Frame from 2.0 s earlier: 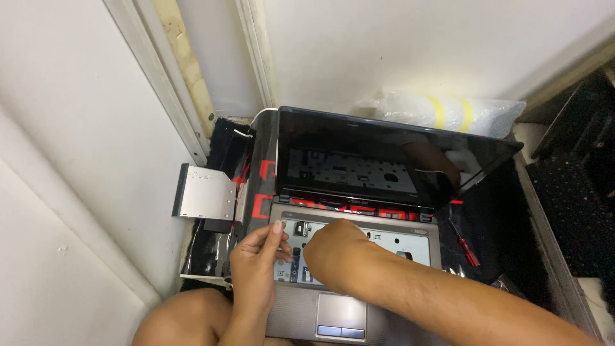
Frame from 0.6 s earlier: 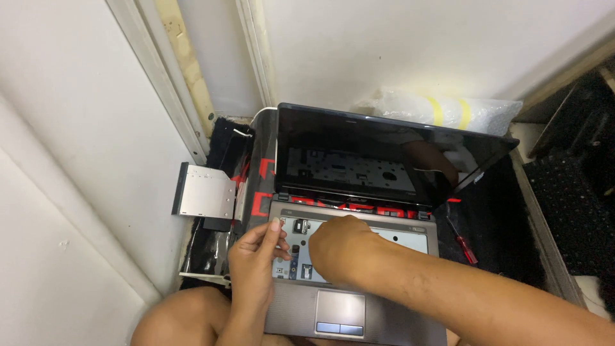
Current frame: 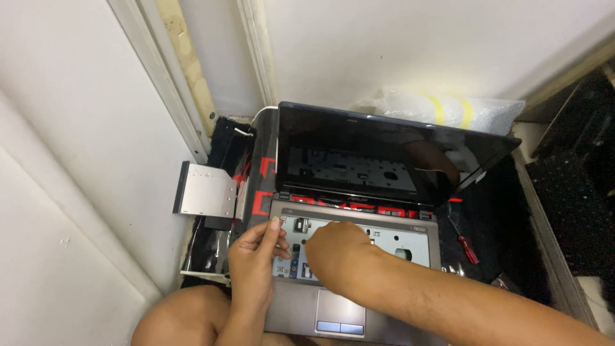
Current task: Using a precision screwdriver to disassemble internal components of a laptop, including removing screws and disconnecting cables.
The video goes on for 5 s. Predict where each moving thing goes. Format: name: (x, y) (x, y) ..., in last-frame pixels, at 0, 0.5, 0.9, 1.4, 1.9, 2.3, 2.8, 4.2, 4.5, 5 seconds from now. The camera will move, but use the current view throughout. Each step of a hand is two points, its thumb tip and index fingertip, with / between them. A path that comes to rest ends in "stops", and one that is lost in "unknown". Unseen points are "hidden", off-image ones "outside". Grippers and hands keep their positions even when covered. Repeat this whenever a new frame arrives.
black and silver precision screwdriver: hidden hidden hidden hidden hidden hidden hidden hidden (330, 262) (363, 274)
left hand: (275, 222)/(284, 223) (277, 220)/(285, 223) (276, 221)/(284, 225) (276, 221)/(284, 224) (277, 222)/(286, 224) (279, 222)/(286, 224) (278, 222)/(287, 225) (292, 226)/(298, 233) (300, 232)/(305, 237) (314, 245)/(320, 252)
right hand: (336, 274)/(330, 268) (335, 283)/(318, 275) (338, 276)/(329, 273) (328, 275)/(328, 275) (338, 269)/(338, 271) (333, 272)/(325, 273) (325, 267)/(324, 265) (339, 272)/(338, 279) (347, 266)/(351, 264) (366, 284)/(367, 284)

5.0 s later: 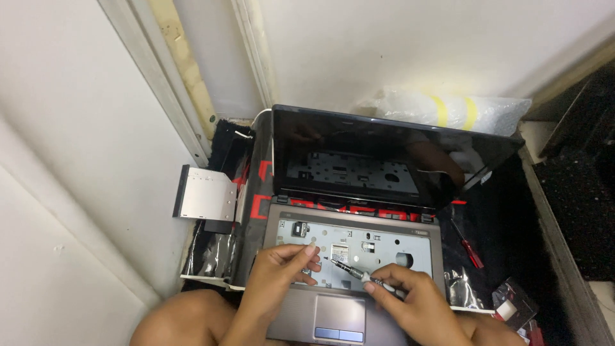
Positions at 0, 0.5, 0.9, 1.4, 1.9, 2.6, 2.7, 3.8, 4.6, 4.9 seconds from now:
black and silver precision screwdriver: (365, 277) (367, 281) (383, 276) (382, 293) (361, 304) (355, 315) (359, 317) (581, 269) (490, 228) (492, 227)
left hand: (314, 248)/(321, 255) (329, 255)/(334, 262) (333, 253)/(338, 269) (351, 281)/(354, 295) (346, 266)/(340, 300) (341, 271)/(341, 296) (343, 271)/(346, 291) (185, 221)/(209, 223) (204, 212)/(221, 212) (211, 211)/(229, 211)
right hand: (369, 288)/(370, 287) (367, 287)/(367, 289) (373, 283)/(381, 281) (350, 291)/(348, 286) (352, 282)/(349, 272) (357, 277)/(355, 276) (355, 281)/(355, 276) (562, 250)/(559, 251) (485, 231)/(491, 232) (486, 231)/(490, 234)

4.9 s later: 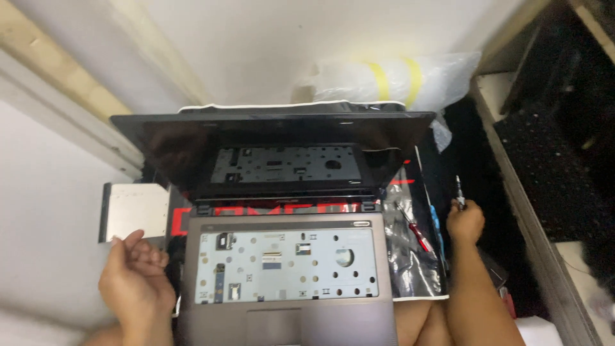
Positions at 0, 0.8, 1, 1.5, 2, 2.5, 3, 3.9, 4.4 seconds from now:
black and silver precision screwdriver: (460, 197) (494, 199) (519, 205) (353, 273) (340, 279) (315, 305) (328, 319) (317, 324) (297, 318)
left hand: (116, 238)/(141, 234) (139, 238)/(167, 237) (149, 245)/(180, 246) (242, 274)/(255, 259) (225, 265)/(238, 253) (250, 276)/(263, 262) (301, 311)/(312, 303) (299, 311)/(313, 294) (301, 297)/(298, 310)
right hand: (454, 202)/(459, 204) (479, 207)/(493, 208) (503, 223)/(518, 211) (374, 274)/(403, 252) (354, 277)/(380, 247) (318, 311)/(314, 298) (293, 316)/(291, 310) (292, 319)/(277, 320) (287, 318)/(286, 320)

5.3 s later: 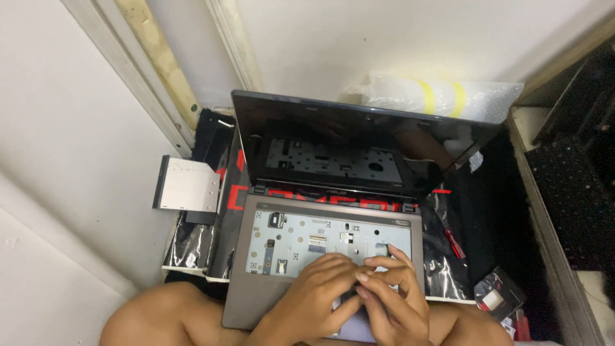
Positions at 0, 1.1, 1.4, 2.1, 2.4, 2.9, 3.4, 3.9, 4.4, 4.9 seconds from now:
black and silver precision screwdriver: (363, 283) (355, 282) (349, 279) (343, 278) (357, 279) (355, 281) (348, 287) (352, 281) (357, 278) (350, 285)
left hand: (363, 291)/(368, 279) (362, 280)/(352, 280) (362, 281)/(353, 272) (355, 278)/(350, 278) (357, 281)/(357, 281) (366, 283)/(360, 276) (365, 284)/(354, 283) (359, 278)/(358, 275) (363, 277)/(355, 273) (357, 283)/(368, 276)
right hand: (361, 283)/(360, 277) (357, 285)/(358, 273) (353, 278)/(359, 274) (341, 289)/(338, 287) (364, 282)/(356, 274) (361, 282)/(359, 278) (353, 285)/(354, 281) (353, 280)/(360, 272) (365, 279)/(363, 266) (352, 282)/(356, 278)

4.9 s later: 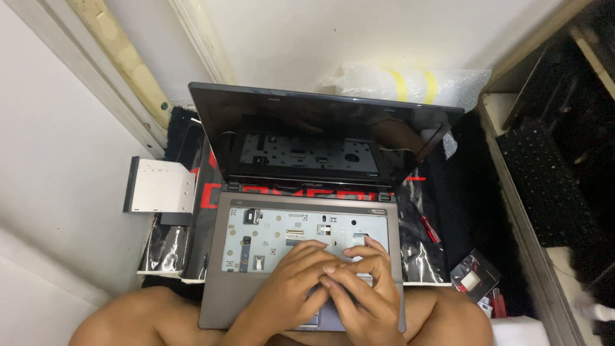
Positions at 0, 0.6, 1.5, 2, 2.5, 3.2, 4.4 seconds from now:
left hand: (332, 275)/(342, 267) (334, 275)/(334, 271) (329, 271)/(325, 275) (328, 279)/(335, 271) (326, 265)/(319, 270) (340, 266)/(319, 270) (331, 277)/(332, 269)
right hand: (326, 275)/(329, 270) (320, 278)/(323, 277) (331, 275)/(322, 263) (327, 280)/(315, 269) (317, 275)/(322, 267) (315, 279)/(318, 275) (328, 276)/(323, 272)

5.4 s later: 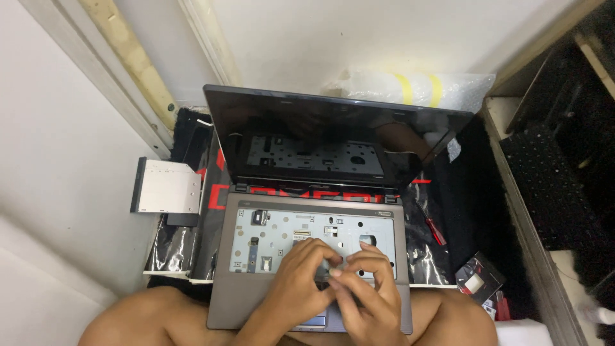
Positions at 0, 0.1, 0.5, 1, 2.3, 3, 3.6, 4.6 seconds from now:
black and silver precision screwdriver: (332, 272) (334, 276) (332, 276) (339, 272) (391, 262) (468, 253) (472, 223) (520, 225)
left hand: (336, 278)/(337, 266) (341, 282)/(347, 261) (337, 277)/(336, 267) (339, 284)/(336, 261) (331, 269)/(326, 270) (310, 263)/(311, 294) (207, 203)/(233, 231) (159, 214)/(187, 244)
right hand: (335, 275)/(335, 271) (343, 278)/(335, 266) (334, 279)/(337, 272) (340, 278)/(345, 264) (387, 263)/(397, 226) (443, 238)/(438, 241) (461, 219)/(463, 216) (517, 212)/(524, 218)

